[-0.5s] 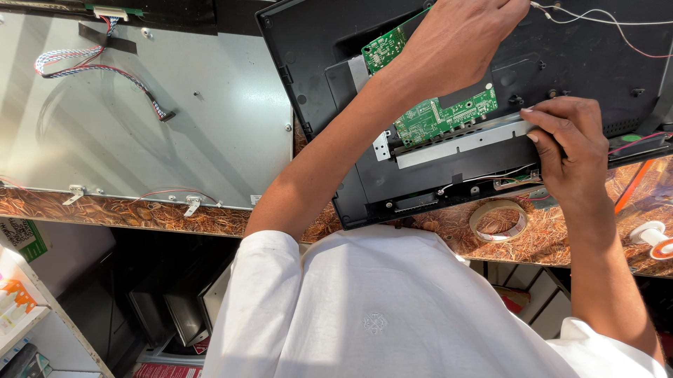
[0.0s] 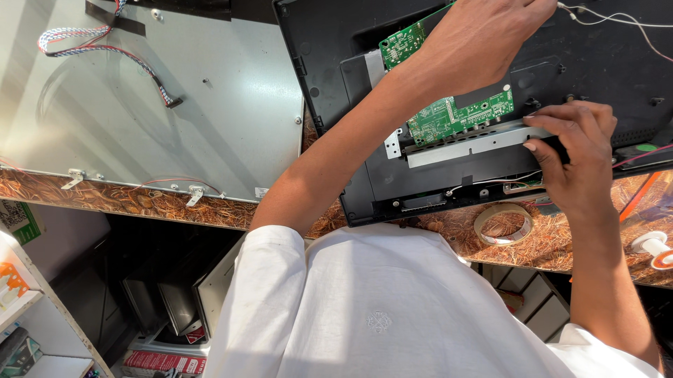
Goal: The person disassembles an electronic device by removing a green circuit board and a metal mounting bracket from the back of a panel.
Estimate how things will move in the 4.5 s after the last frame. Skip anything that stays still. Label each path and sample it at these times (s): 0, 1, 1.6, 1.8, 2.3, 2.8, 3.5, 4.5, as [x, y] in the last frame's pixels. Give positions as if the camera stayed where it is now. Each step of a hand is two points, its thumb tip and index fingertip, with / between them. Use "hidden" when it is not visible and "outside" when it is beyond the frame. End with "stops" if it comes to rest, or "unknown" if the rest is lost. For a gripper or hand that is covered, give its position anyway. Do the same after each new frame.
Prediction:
silver metal mounting bracket: [475, 143] [476, 143] [472, 144] [482, 145] [624, 155] [529, 261] [526, 309] [528, 293]
orange hacksaw blade: [640, 194] [640, 194] [640, 194] [640, 194] [640, 194] [640, 194] [640, 194] [610, 230]
left hand: [514, 19]/[533, 19] [508, 18]/[523, 26] [511, 19]/[529, 23] [515, 18]/[526, 26] [638, 158]/[664, 142] [614, 318]/[617, 299] [558, 294]/[575, 292] [563, 282]/[572, 263]
right hand: [527, 142]/[528, 120] [527, 143]/[529, 121] [524, 141]/[523, 125] [544, 143]/[537, 127] [604, 187]/[587, 173] [486, 253]/[457, 260] [489, 248]/[484, 243] [554, 289]/[592, 280]

